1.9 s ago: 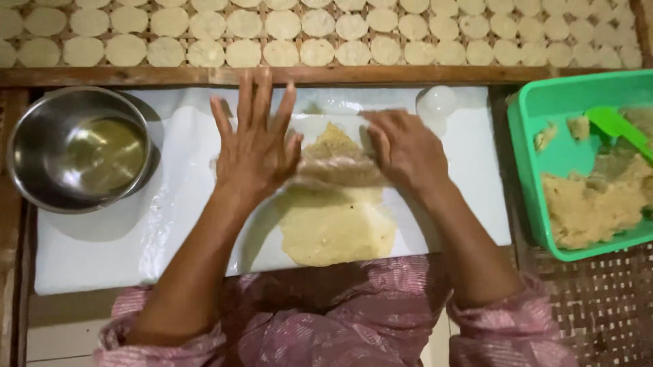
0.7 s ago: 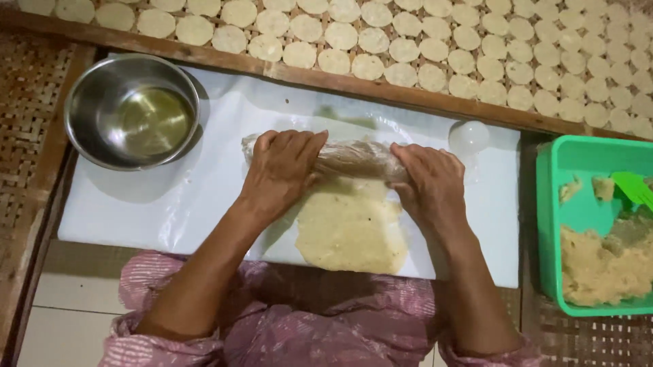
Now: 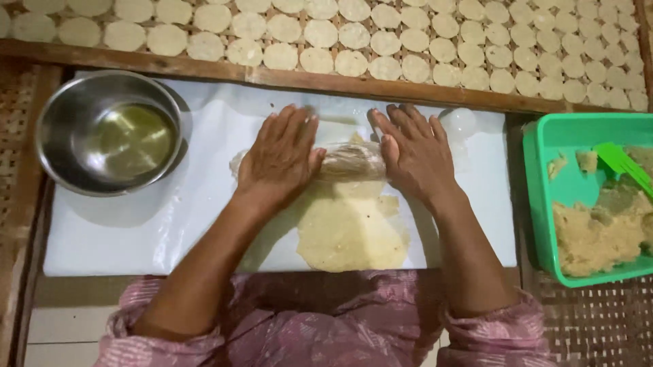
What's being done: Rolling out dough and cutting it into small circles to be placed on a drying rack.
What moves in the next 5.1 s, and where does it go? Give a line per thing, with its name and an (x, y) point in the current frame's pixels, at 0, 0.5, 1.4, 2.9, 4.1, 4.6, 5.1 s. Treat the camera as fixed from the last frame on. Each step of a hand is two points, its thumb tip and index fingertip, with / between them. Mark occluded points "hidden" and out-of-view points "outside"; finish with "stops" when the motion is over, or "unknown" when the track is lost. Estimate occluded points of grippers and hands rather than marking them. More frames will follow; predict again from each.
plastic-wrapped wooden rolling pin: (345, 162) (337, 164) (333, 200) (342, 159) (331, 206) (336, 172) (317, 211)
left hand: (322, 147)/(314, 113) (320, 156)/(305, 122) (310, 219)/(302, 176) (308, 106)/(320, 55) (306, 207)/(296, 153) (314, 143)/(304, 88) (287, 213)/(268, 176)
right hand: (386, 135)/(376, 110) (392, 141)/(384, 116) (389, 201)/(396, 166) (394, 114)/(394, 110) (375, 207)/(383, 171) (385, 151)/(382, 121) (372, 198)/(362, 172)

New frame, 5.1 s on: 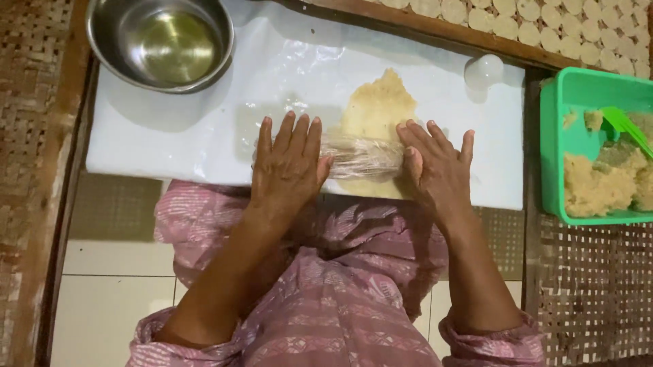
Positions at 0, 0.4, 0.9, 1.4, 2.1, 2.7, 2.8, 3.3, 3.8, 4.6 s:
plastic-wrapped wooden rolling pin: (359, 158) (356, 173) (468, 138) (519, 153) (525, 162) stops
small translucent plastic cutter cup: (485, 71) (485, 71) (485, 71) (485, 71) (467, 92) (363, 117) (362, 116) (362, 116) (363, 114) (424, 100)
left hand: (329, 159)/(315, 121) (318, 186)/(319, 146) (299, 150)/(298, 112) (301, 144)/(312, 113) (306, 144)/(312, 112) (304, 145)/(309, 118) stops
right hand: (412, 149)/(402, 126) (395, 200)/(402, 161) (466, 218)/(501, 191) (518, 189)/(556, 168) (461, 102)/(468, 74) (364, 137)/(360, 97) (362, 137)/(357, 96) (367, 133)/(360, 97) (368, 132)/(358, 96) (417, 122)/(422, 83)

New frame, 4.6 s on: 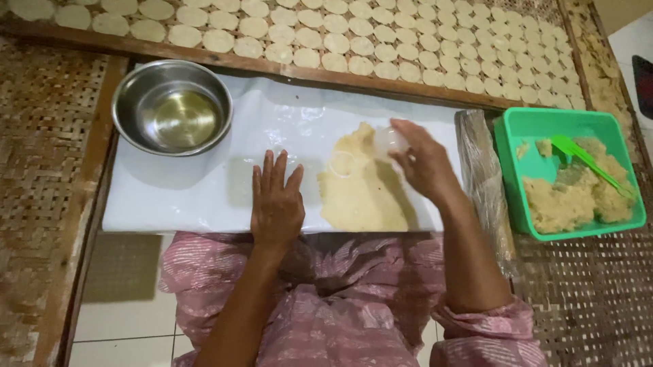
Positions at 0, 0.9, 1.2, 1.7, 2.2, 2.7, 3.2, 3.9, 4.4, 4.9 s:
small translucent plastic cutter cup: (390, 141) (371, 167) (370, 166) (370, 170) (412, 156) (437, 187) (341, 189) (330, 184) (332, 187) (383, 173)
right hand: (387, 159)/(385, 128) (375, 181)/(367, 150) (373, 180)/(366, 150) (374, 181)/(367, 151) (415, 172)/(418, 143) (441, 199)/(450, 170) (346, 203)/(340, 172) (335, 197)/(327, 169) (334, 199)/(327, 170) (381, 187)/(379, 157)

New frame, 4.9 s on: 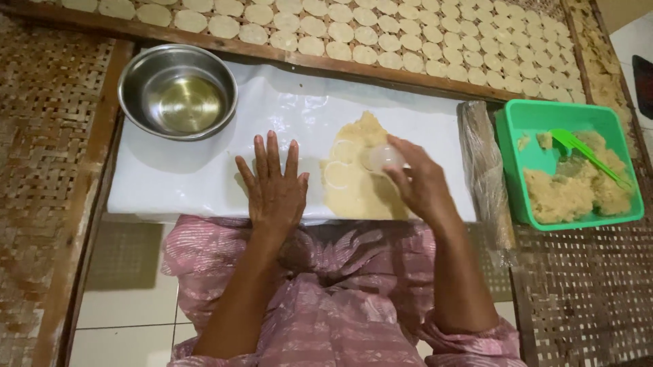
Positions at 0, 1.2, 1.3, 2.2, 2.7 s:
small translucent plastic cutter cup: (385, 159) (364, 176) stops
right hand: (383, 174)/(381, 143) (367, 190)/(362, 160) (367, 190)/(363, 159) (368, 193)/(362, 164) (372, 195)/(364, 163)

